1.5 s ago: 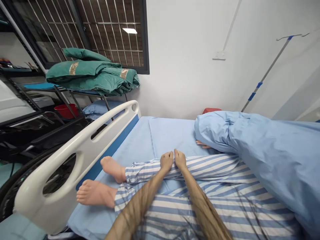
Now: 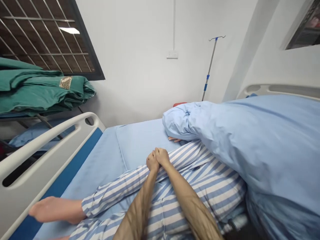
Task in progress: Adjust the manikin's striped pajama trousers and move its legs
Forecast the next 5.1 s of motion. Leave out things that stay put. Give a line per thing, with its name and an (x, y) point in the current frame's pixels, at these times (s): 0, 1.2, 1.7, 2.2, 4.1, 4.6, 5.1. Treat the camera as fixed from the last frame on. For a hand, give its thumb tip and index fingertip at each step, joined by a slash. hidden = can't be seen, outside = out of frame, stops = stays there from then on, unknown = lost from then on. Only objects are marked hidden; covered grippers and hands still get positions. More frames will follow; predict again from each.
manikin legs in striped pajama trousers: (162, 187) (163, 187) (166, 186) (160, 189) (161, 194) (156, 205) (154, 205)
left hand: (154, 151)/(158, 156) (165, 148)/(166, 151) (169, 142)/(172, 147) (176, 145)/(176, 148) (89, 215)/(93, 228) unknown
right hand: (156, 148)/(155, 154) (165, 148)/(167, 149) (174, 140)/(173, 147) (176, 138)/(176, 141) (181, 141)/(180, 146) (118, 196)/(126, 204) (79, 214)/(89, 226)

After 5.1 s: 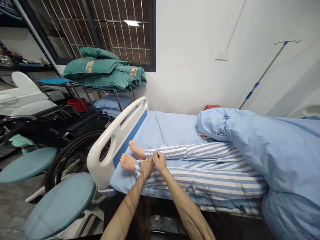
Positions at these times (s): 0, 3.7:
right hand: (154, 152)/(157, 159) (155, 158)/(152, 162)

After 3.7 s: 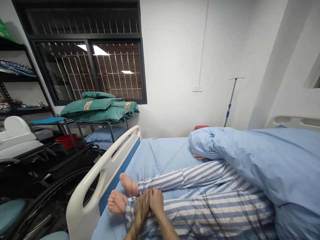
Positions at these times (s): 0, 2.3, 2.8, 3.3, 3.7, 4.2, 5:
right hand: (150, 190)/(148, 197) (161, 187)/(159, 195) (165, 185)/(165, 195) (167, 186)/(167, 196) (172, 187)/(170, 196) (175, 183)/(176, 193) (184, 184)/(184, 192)

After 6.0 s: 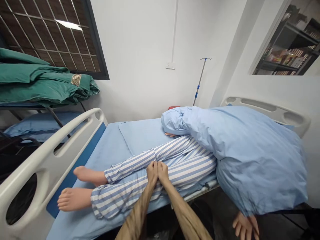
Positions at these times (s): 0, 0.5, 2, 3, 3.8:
manikin legs in striped pajama trousers: (158, 170) (159, 168) (161, 169) (163, 168) (167, 163)
left hand: (156, 163)/(157, 169) (160, 162)/(159, 168) (179, 159)/(180, 165) (185, 155)/(187, 160) (193, 150)/(194, 155)
right hand: (160, 162)/(159, 169) (171, 160)/(171, 168) (182, 155)/(182, 163) (188, 153)/(188, 160) (194, 149)/(191, 154)

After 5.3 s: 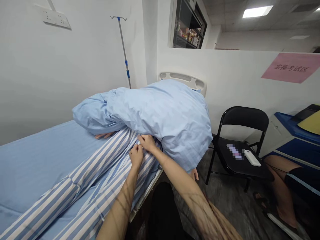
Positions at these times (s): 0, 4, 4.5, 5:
manikin legs in striped pajama trousers: (98, 190) (82, 214) (78, 213) (74, 220)
left hand: (140, 146)/(141, 151) outside outside unknown
right hand: (140, 138)/(140, 144) outside outside outside

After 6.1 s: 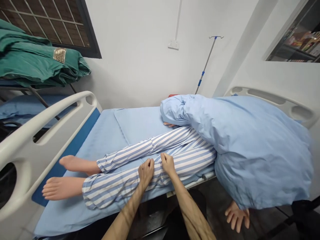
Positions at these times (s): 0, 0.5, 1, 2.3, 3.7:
right hand: (162, 153)/(164, 160) (167, 149)/(167, 157) (176, 149)/(177, 156) (191, 143)/(192, 150) (198, 139)/(200, 146)

